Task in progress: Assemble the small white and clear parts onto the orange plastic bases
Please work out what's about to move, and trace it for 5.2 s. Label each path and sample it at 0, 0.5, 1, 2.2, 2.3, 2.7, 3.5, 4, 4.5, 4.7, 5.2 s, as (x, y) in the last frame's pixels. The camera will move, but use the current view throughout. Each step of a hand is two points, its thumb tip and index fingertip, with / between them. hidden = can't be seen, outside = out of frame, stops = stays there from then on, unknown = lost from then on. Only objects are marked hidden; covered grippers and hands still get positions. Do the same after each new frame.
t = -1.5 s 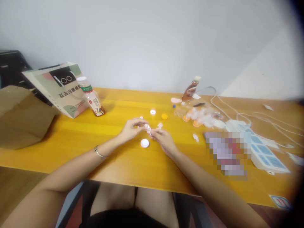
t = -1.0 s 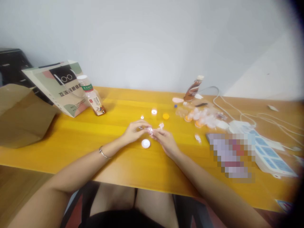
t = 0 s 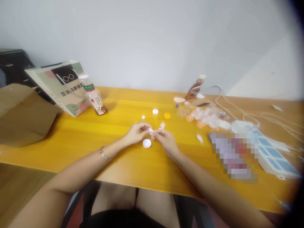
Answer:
orange base with white top: (147, 144) (147, 144) (147, 144) (147, 144) (147, 144) (147, 144) (147, 144) (147, 144) (147, 143) (148, 141) (150, 135)
small white plastic mechanism: (151, 132) (152, 132) (163, 125) (153, 130) (153, 130) (153, 130) (146, 139) (147, 140) (147, 140) (148, 138) (151, 130)
left hand: (151, 131)/(152, 130) (151, 130)/(153, 129) (148, 131)/(151, 128) (152, 129)/(152, 128) (152, 129)/(152, 128) (152, 129)/(153, 127) (146, 140)/(148, 139) (147, 141)/(148, 141) (148, 141)/(148, 141) (148, 138)/(148, 138) (148, 137)/(151, 124)
right hand: (152, 132)/(152, 133) (155, 131)/(155, 131) (162, 126)/(163, 123) (152, 133)/(152, 128) (153, 132)/(153, 129) (153, 132)/(153, 130) (146, 148)/(149, 142) (146, 148)/(150, 143) (146, 147)/(149, 143) (146, 146)/(147, 139) (150, 139)/(157, 129)

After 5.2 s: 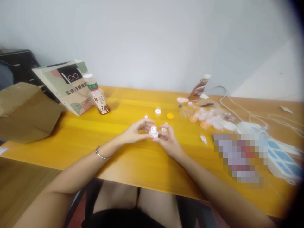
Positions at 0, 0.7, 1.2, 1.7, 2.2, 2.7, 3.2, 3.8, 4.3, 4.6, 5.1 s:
orange base with white top: (154, 134) (154, 138) (155, 139) (157, 140) (165, 133) (169, 132) (168, 130) (159, 133) (158, 135) (158, 133) (156, 136)
small white plastic mechanism: (154, 129) (152, 133) (153, 133) (154, 136) (161, 128) (168, 129) (167, 126) (156, 129) (155, 132) stops
clear plastic cover: hidden hidden hidden hidden hidden (191, 109) (159, 108) (152, 127) (153, 130) stops
left hand: (152, 137)/(154, 123) (154, 141)/(146, 128) (153, 142)/(146, 130) (154, 144)/(147, 133) (156, 121)/(158, 113) (185, 112)/(192, 110) (160, 108)/(161, 102) (153, 131)/(154, 123) (151, 132)/(155, 125) (151, 133)/(154, 124) (151, 134)/(154, 126)
right hand: (153, 139)/(160, 129) (159, 140)/(165, 134) (160, 140)/(161, 134) (161, 138)/(156, 138) (166, 128)/(162, 128) (170, 127)/(164, 129) (170, 125)/(164, 126) (163, 130)/(160, 130) (162, 130)/(159, 133) (157, 135)/(158, 131) (159, 131)/(158, 134)

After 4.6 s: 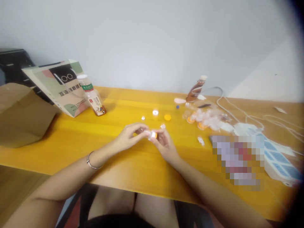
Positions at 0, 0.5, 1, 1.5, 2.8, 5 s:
orange base with white top: (154, 136) (152, 139) (152, 140) (151, 137) (152, 135) (190, 119)
left hand: (146, 135)/(150, 127) (146, 137)/(150, 129) (147, 140)/(152, 132) (146, 137)/(150, 123) (152, 139)/(152, 128) (154, 171)/(163, 152)
right hand: (153, 138)/(154, 133) (155, 134)/(154, 136) (154, 135)/(154, 136) (155, 135)/(154, 134) (155, 138)/(156, 134) (182, 119)/(188, 121)

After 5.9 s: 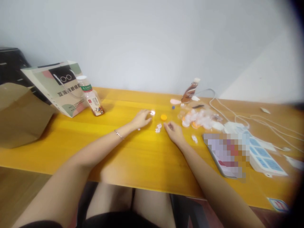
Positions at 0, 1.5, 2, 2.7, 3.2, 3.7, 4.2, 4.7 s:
white plastic wheel: (152, 113) (152, 113) (151, 116) (145, 136) stops
left hand: (151, 118)/(152, 114) (149, 120)/(149, 118) (152, 120)/(151, 116) (135, 124)/(136, 122) (132, 124)/(134, 124) (133, 123)/(133, 124) (141, 131)/(141, 132) (144, 133)/(144, 134)
right hand: (164, 123)/(167, 129) (165, 123)/(168, 128) (165, 123)/(167, 128) (165, 122)/(167, 128) (169, 119)/(169, 126) (167, 120)/(168, 127) (146, 138)/(147, 132) (146, 138)/(148, 133)

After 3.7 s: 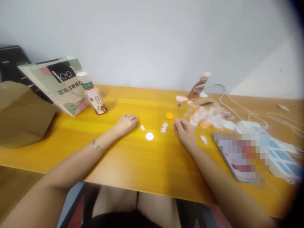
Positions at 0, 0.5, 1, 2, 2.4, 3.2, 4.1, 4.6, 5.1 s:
left hand: (137, 122)/(137, 123) (146, 132)/(146, 132) (149, 133)/(149, 134) (148, 132)/(150, 133) (149, 135)/(152, 136) (147, 137)/(151, 135) (146, 140)/(151, 138) (150, 135)/(150, 134) (143, 128)/(145, 126)
right hand: (175, 120)/(175, 127) (152, 139)/(153, 133) (152, 139)/(153, 133) (152, 139)/(154, 132) (152, 139)/(154, 132) (152, 139)/(152, 134) (153, 139)/(149, 138) (152, 138)/(151, 134) (153, 136)/(154, 130)

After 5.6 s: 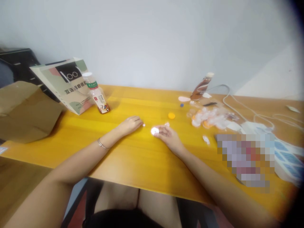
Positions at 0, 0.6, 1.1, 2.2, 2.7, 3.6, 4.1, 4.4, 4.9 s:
small white plastic peg: (143, 125) (151, 131) hidden hidden hidden hidden hidden hidden hidden
left hand: (142, 124)/(142, 124) (152, 133)/(153, 132) (149, 133)/(155, 135) (142, 126)/(142, 127) (152, 132)/(154, 130) (152, 132)/(154, 133) (153, 132)/(152, 131) (152, 130)/(152, 130) (154, 118)/(156, 116)

